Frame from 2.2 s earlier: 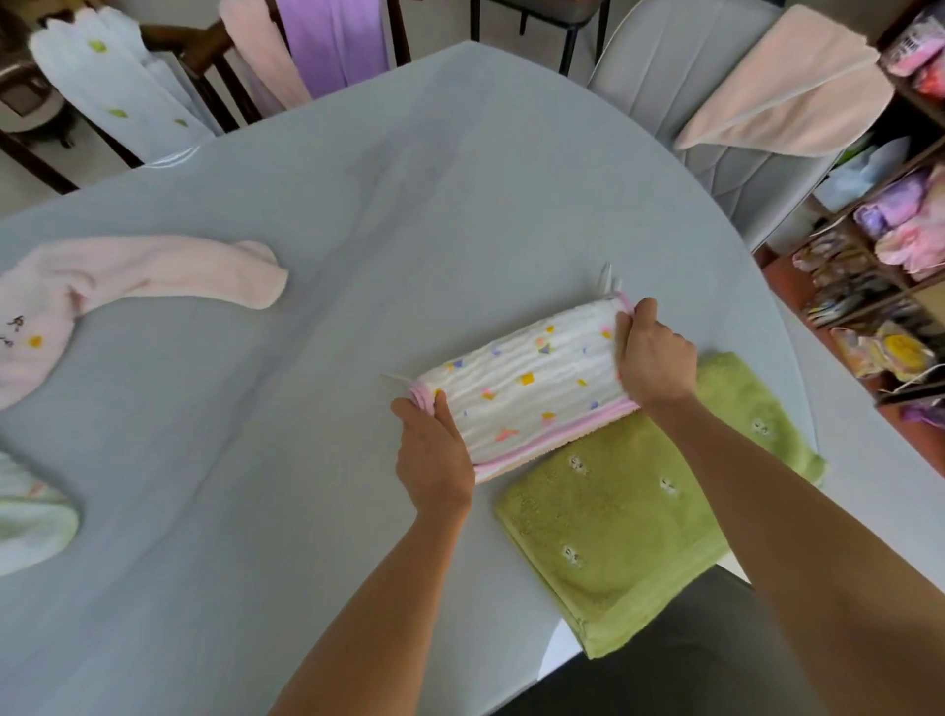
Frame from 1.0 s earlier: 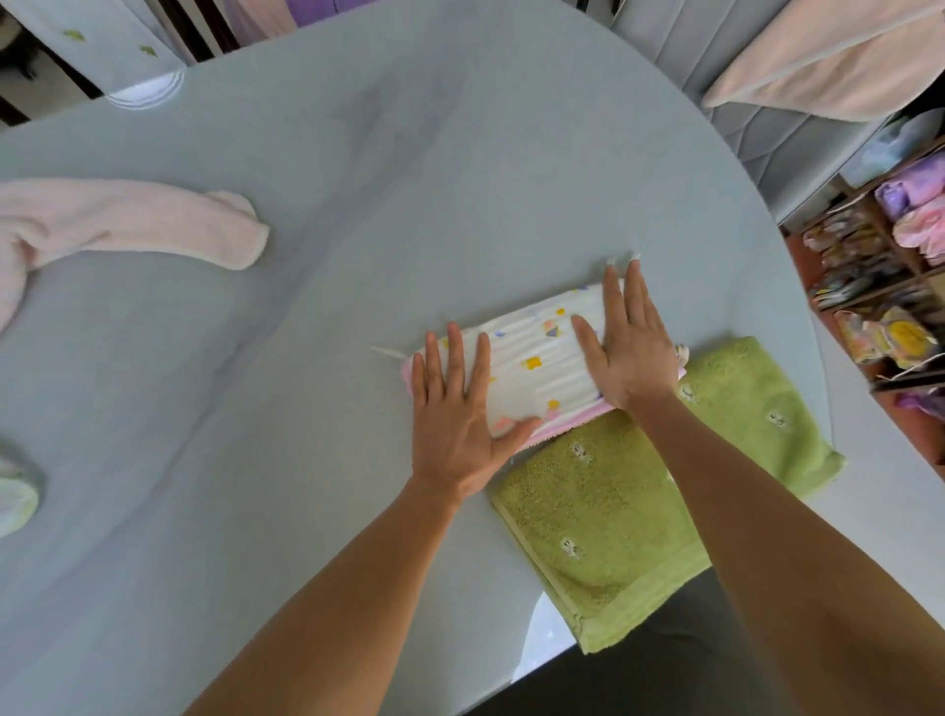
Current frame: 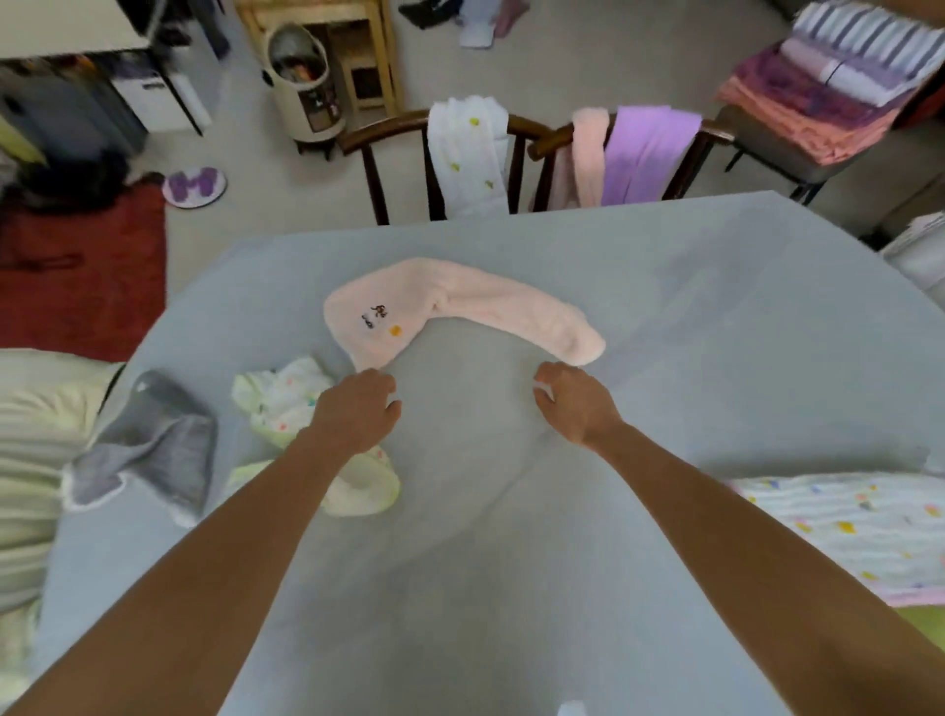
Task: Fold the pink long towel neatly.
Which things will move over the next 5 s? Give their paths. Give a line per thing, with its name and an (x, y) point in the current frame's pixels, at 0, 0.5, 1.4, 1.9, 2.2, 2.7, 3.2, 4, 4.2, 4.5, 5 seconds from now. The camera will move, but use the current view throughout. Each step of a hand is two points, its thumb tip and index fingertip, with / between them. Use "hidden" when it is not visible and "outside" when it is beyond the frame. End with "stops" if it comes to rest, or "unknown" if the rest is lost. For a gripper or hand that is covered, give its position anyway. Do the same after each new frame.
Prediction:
long pink embroidered towel: (458, 292) (437, 281) (414, 447) (359, 624) outside (439, 654) (396, 557) (410, 697) stops
left hand: (397, 392)/(392, 379) (365, 350)/(373, 319) (364, 403)/(378, 419) (285, 646)/(287, 587) (264, 688)/(270, 698) (336, 624)/(322, 592) (268, 636)/(295, 568) outside/(446, 587) outside/(444, 590) outside/(452, 587) (241, 648)/(220, 605)
right hand: (540, 387)/(542, 382) (530, 327)/(511, 295) (408, 469)/(428, 458) (399, 545)/(415, 546) (500, 705)/(493, 632) (600, 578)/(592, 554) (577, 590)/(547, 557) (484, 643)/(494, 580) (505, 628)/(513, 569) (559, 671)/(578, 606) outside

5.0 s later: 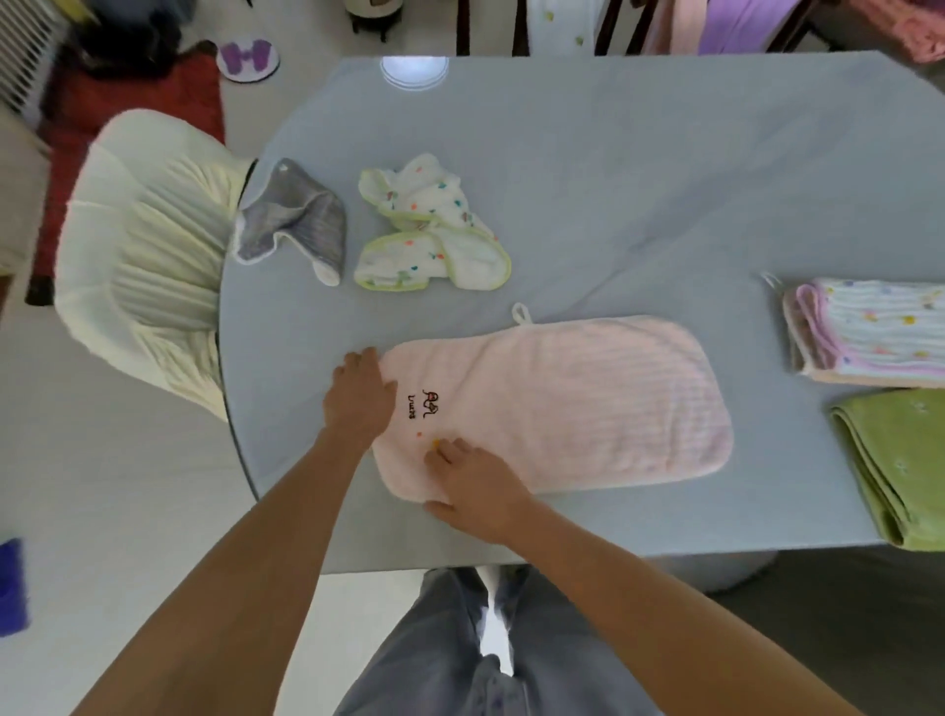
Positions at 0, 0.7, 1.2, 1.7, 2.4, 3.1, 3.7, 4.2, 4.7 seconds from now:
long pink embroidered towel: (549, 406) (538, 408) (593, 409) (621, 415) (628, 411) (660, 401) (686, 394) (678, 397) (652, 411)
left hand: (390, 378)/(368, 350) (386, 341)/(376, 364) (584, 322)/(586, 332) (690, 321)/(690, 342) (695, 347)/(698, 334) (680, 306)/(711, 317) (676, 311)/(642, 315) (623, 330)/(594, 326) (579, 363)/(559, 351)
right hand: (434, 503)/(440, 462) (426, 476)/(419, 440) (644, 425)/(648, 434) (725, 436)/(723, 442) (722, 424)/(739, 421) (782, 440)/(773, 405) (799, 405)/(774, 427) (770, 429)/(758, 453) (726, 476)/(723, 492)

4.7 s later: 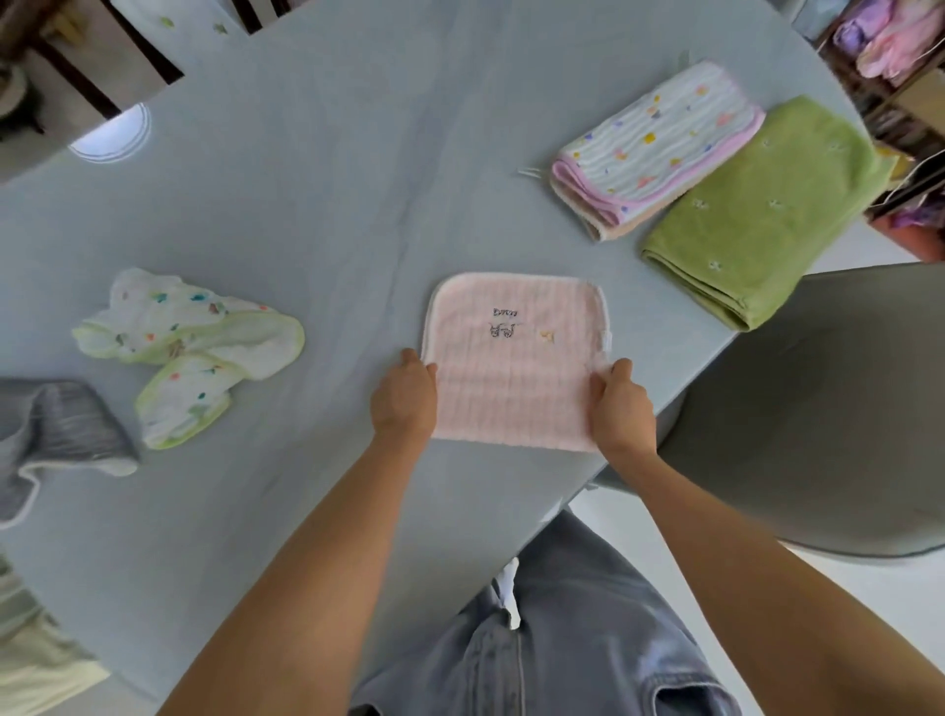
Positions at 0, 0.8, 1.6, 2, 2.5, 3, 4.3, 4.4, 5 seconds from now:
long pink embroidered towel: (515, 359) (517, 366) (515, 359) (510, 392) (519, 358) (514, 369) (500, 368) (507, 368) (535, 276)
left hand: (427, 362)/(405, 362) (467, 413)/(443, 353) (463, 424)/(477, 409) (429, 437)/(441, 416) (432, 326)/(417, 330) (459, 378)/(435, 365) (458, 365)/(405, 327) (437, 359)/(385, 335) (469, 297)/(456, 279)
right hand: (604, 372)/(611, 386) (549, 443)/(561, 381) (604, 423)/(574, 409) (598, 385)/(610, 396) (608, 329)/(611, 344) (590, 353)/(600, 363) (552, 352)/(599, 313) (572, 350)/(629, 325) (607, 252)/(623, 241)

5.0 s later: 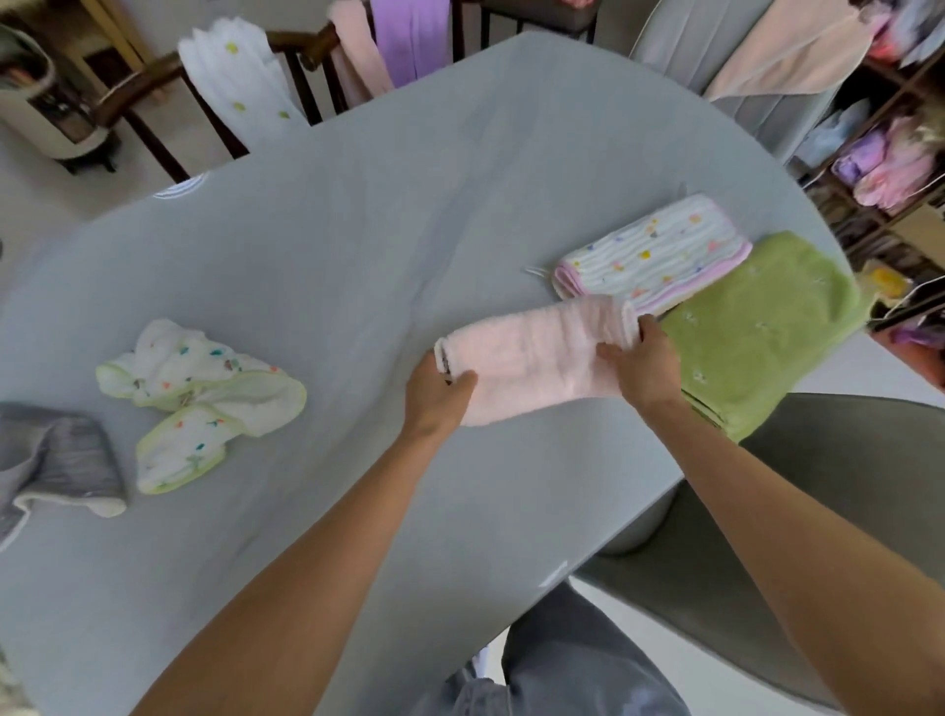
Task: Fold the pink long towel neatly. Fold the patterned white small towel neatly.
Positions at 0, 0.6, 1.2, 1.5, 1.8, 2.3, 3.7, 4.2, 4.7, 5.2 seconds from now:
long pink embroidered towel: (536, 359) (663, 235) (665, 247) (652, 254) stops
white patterned towel with green trim: (199, 399) (199, 399) (199, 399) (199, 399) (199, 399) (199, 399) (225, 392) (255, 439) (285, 482) (242, 505)
left hand: (471, 374)/(462, 355) (609, 245)/(587, 252) (618, 247)/(607, 243) (619, 254)/(587, 248) (664, 231)/(639, 205) (664, 266)/(627, 236) (240, 457)/(238, 439) (270, 471)/(248, 488) (241, 628)/(238, 540) (231, 558)/(209, 515)
right hand: (603, 347)/(619, 338) (737, 184)/(744, 182) (738, 197)/(741, 184) (732, 208)/(731, 187) (677, 212)/(666, 195) (676, 229)/(668, 201) (265, 387)/(245, 359) (373, 425)/(350, 414) (329, 514)/(328, 498) (224, 510)/(225, 507)

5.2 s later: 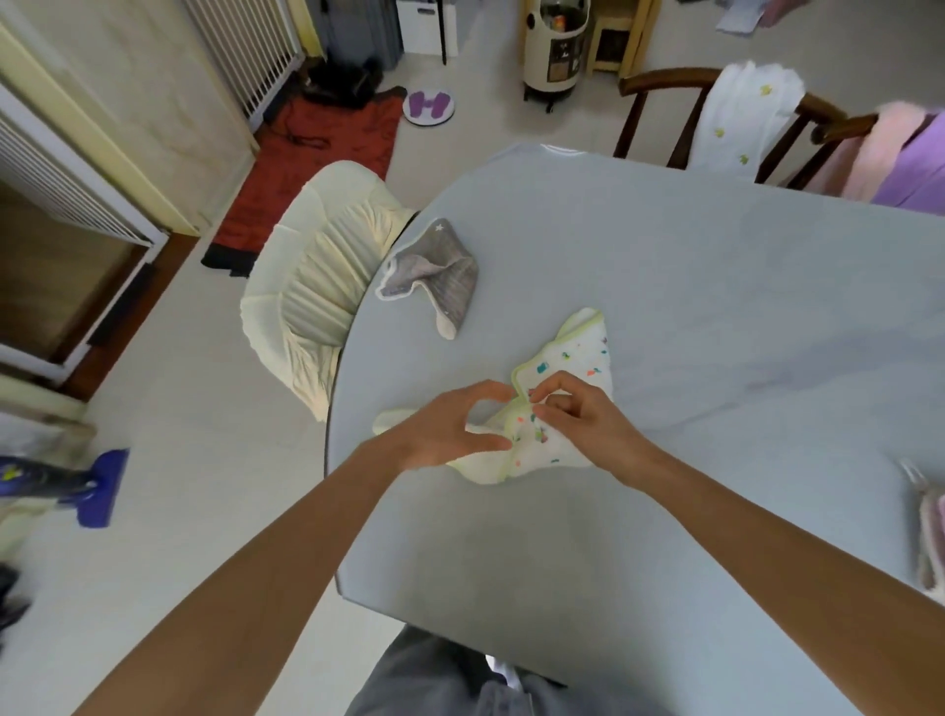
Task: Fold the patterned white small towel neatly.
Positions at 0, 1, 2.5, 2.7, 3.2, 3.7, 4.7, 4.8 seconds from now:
white patterned towel with green trim: (532, 413) (578, 389) (638, 491) (638, 491) (638, 491) (638, 491) (600, 479) (601, 480)
left hand: (511, 441)/(518, 401) (517, 335)/(522, 321) (636, 543)/(656, 439) (637, 544)/(657, 434) (691, 592)/(702, 462) (575, 450)/(583, 429) (451, 361)/(445, 360) (456, 369)/(450, 361)
right hand: (535, 409)/(535, 407) (763, 383)/(748, 371) (702, 474)/(720, 435) (743, 482)/(761, 446) (753, 560)/(785, 533) (675, 529)/(680, 497) (508, 419)/(544, 390) (507, 420)/(544, 390)

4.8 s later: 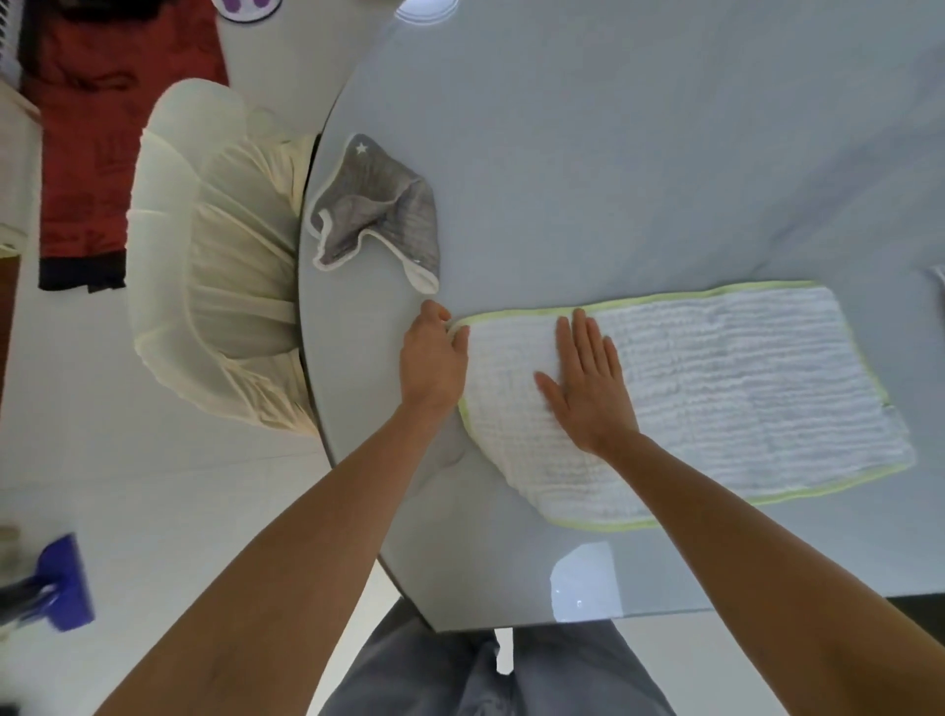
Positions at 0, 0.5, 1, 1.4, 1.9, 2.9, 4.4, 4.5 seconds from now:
white patterned towel with green trim: (679, 403) (686, 404) (688, 408) (679, 398) (679, 398) (661, 414) (622, 427) (624, 428)
left hand: (461, 330)/(448, 322) (504, 442)/(489, 450) (472, 463)/(430, 456) (513, 530)/(477, 428) (433, 423)/(478, 398) (470, 378)/(478, 396) (727, 307)/(722, 309) (739, 305)/(729, 305)
right hand: (543, 370)/(569, 320) (553, 449)/(558, 394) (558, 480)/(553, 422) (535, 506)/(548, 434) (522, 500)/(535, 470) (545, 533)/(526, 530) (826, 452)/(813, 451) (826, 451)/(814, 450)

